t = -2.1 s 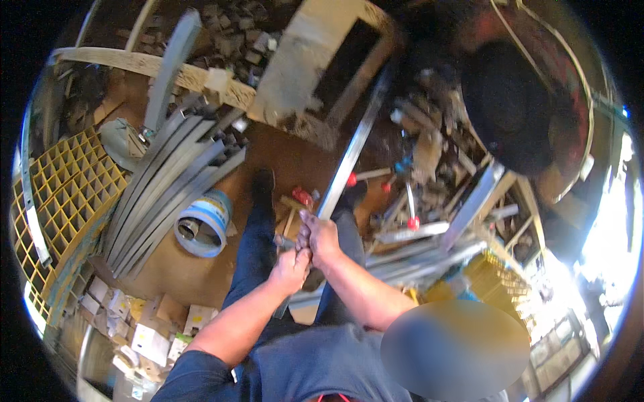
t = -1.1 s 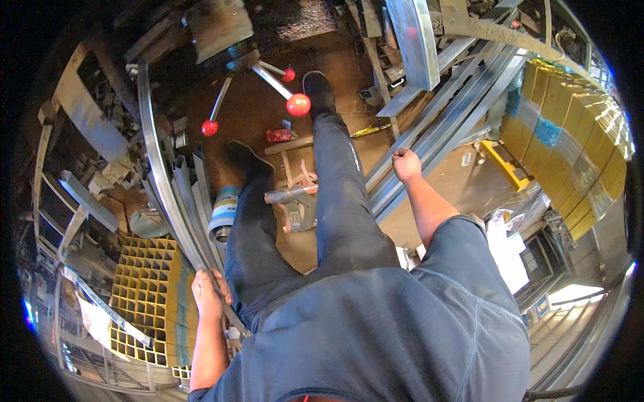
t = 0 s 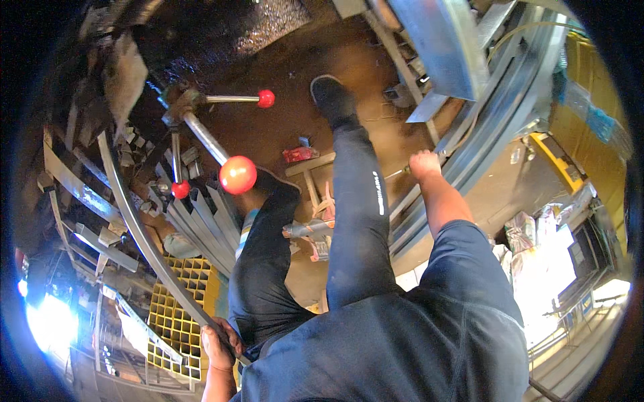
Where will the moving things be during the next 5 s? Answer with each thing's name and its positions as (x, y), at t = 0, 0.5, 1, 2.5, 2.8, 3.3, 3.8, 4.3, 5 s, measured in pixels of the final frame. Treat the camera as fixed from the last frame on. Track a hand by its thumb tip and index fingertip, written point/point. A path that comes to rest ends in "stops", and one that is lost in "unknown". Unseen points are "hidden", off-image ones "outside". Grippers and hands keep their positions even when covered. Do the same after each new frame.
long square metal tube: (151, 256) (176, 258) (181, 273) (179, 352) (181, 356) (190, 340) (197, 331) (204, 324) (193, 307)
yellow air blow gun with long nozzle: (404, 171) (494, 201) (368, 287) (141, 239) (115, 161) (76, 97) (61, 66) hidden (69, 44)
left hand: (204, 327)/(225, 329) (232, 323)/(228, 315) (236, 336)/(231, 306) (214, 378)/(216, 366) (213, 381)/(217, 369) (218, 365)/(226, 354) (225, 357)/(234, 348) (229, 350)/(236, 338) (231, 347)/(232, 325)
right hand: (415, 165)/(417, 166) (509, 176)/(508, 174) (410, 265)/(409, 252) (191, 285)/(203, 224) (145, 201)/(178, 164) (88, 136)/(113, 87) (64, 96)/(85, 54) (65, 65)/(89, 29) (72, 65)/(94, 32)

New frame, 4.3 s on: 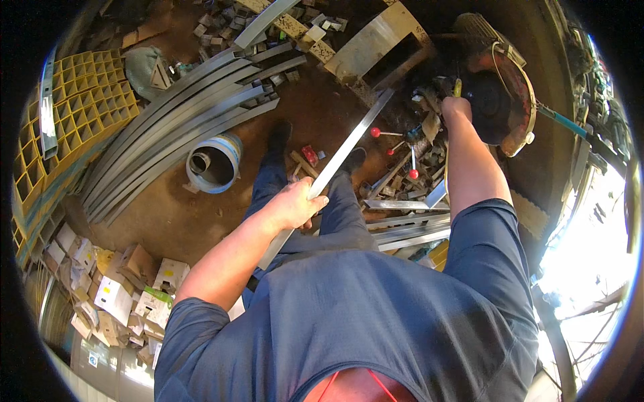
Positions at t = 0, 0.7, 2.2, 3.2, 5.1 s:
long square metal tube: (329, 171) (333, 157) (359, 139) (348, 139) (360, 133)
yellow air blow gun with long nozzle: (457, 88) (449, 76) (436, 114) stops
left hand: (325, 200)/(319, 198) (320, 200)/(312, 189) (348, 159)/(336, 164) (342, 152)/(332, 159) (351, 144)/(346, 160)
right hand: (450, 100)/(451, 106) (443, 88)/(445, 95) (421, 115)/(421, 127) (426, 123)/(424, 137) (426, 119)/(423, 127)

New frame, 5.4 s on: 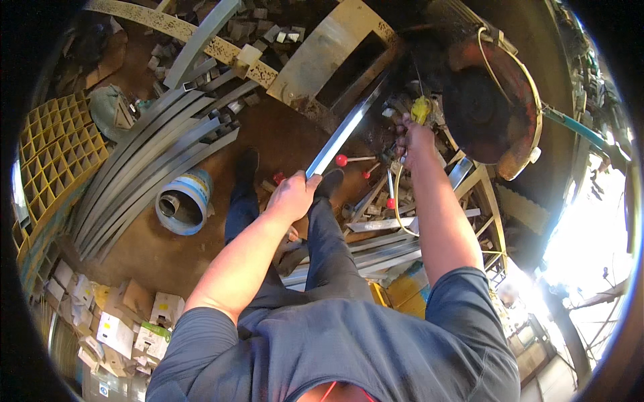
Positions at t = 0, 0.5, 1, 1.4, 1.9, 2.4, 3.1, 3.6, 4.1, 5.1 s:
long square metal tube: (320, 164) (338, 159) (327, 159) (315, 164) (313, 166) (321, 166) (321, 159) (338, 160) (327, 150) (337, 145)
yellow air blow gun with long nozzle: (421, 110) (422, 132) (419, 139) (413, 140) (395, 149) (392, 162) (407, 163) (420, 151) (423, 139) (422, 130)
left hand: (315, 176)/(304, 183) (335, 170)/(326, 179) (317, 177)/(307, 188) (306, 184)/(297, 191) (301, 187)/(297, 204) (313, 186)/(308, 201) (326, 162)/(313, 173) (342, 158)/(338, 181) (337, 145)/(321, 162) (345, 144)/(329, 153)
right hand: (405, 116)/(402, 123) (405, 137)/(400, 147) (401, 145)/(397, 159) (396, 146)/(392, 161) (379, 159)/(377, 175) (380, 171)/(379, 183) (390, 168)/(388, 177) (404, 156)/(398, 167) (408, 144)/(405, 154) (406, 133)/(403, 143)

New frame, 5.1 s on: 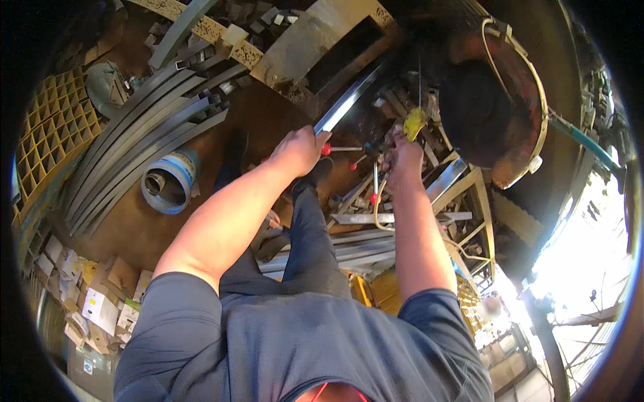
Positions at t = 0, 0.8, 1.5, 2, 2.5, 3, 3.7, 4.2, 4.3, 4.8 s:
long square metal tube: (320, 133) (312, 130) (283, 157) (271, 173) (274, 169) (265, 169) (275, 149) (284, 155) (291, 155) (316, 159)
yellow air blow gun with long nozzle: (414, 123) (410, 132) (368, 177) (359, 203) (390, 170) (402, 219) (445, 199) (445, 190) hidden hidden
left hand: (328, 132)/(311, 141) (315, 132)/(300, 145) (244, 216)/(235, 229) (248, 214)/(240, 228) (251, 208)/(241, 224) (241, 209)/(234, 223) (242, 211)/(233, 223) (253, 211)/(248, 221) (261, 205)/(258, 214) (279, 217)/(278, 221)
right hand: (396, 124)/(392, 135) (392, 136)/(387, 151) (349, 187)/(351, 186) (341, 213)/(341, 214) (369, 175)/(366, 177) (388, 221)/(398, 213) (431, 196)/(433, 201) (413, 218)/(414, 213) (365, 206)/(366, 199) (336, 128)/(332, 129)

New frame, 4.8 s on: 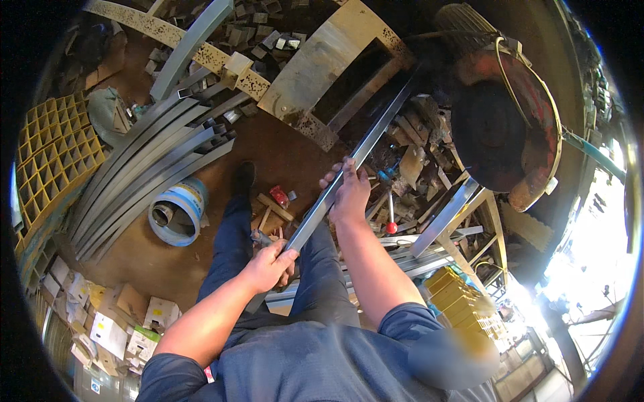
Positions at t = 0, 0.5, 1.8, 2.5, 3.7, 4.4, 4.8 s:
long square metal tube: (331, 193) (328, 186) (338, 189) (324, 185) (332, 168) (369, 180) (357, 182)
left hand: (296, 253)/(295, 256) (288, 262)/(292, 271) (326, 225)/(318, 230) (300, 236)/(294, 237) (306, 218)/(294, 237) (349, 228)/(334, 250) (351, 201)/(338, 215)
right hand: (351, 159)/(346, 161) (346, 163)/(330, 163) (359, 162)/(338, 175) (344, 167)/(318, 183) (352, 142)/(325, 156) (399, 143)/(369, 153) (389, 133)/(366, 145)

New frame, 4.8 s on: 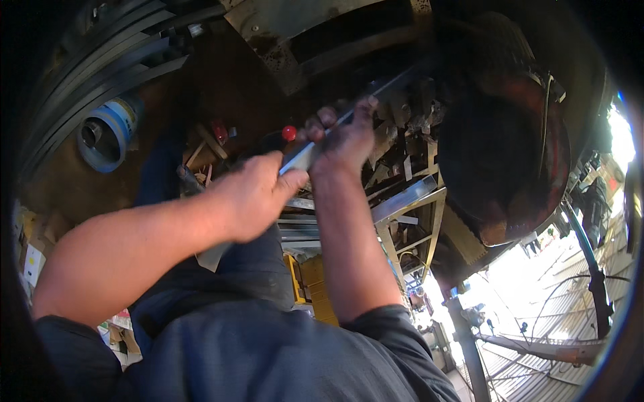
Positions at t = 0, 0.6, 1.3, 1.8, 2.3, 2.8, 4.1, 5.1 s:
long square metal tube: (317, 146) (312, 140) (269, 149) (265, 149) (278, 140) (281, 119) (276, 102) (264, 103)
left hand: (304, 170)/(282, 181) (299, 160)/(289, 168) (225, 205)/(222, 206) (212, 221)/(211, 213) (230, 198)/(228, 193) (232, 167)/(234, 161) (221, 146)/(224, 134) (207, 164)/(206, 141)
right hand: (376, 100)/(341, 104) (365, 101)/(331, 107) (284, 140)/(251, 150) (257, 157)/(227, 172) (281, 144)/(251, 159) (277, 121)/(253, 141) (265, 105)/(248, 119) (221, 134)/(213, 146)

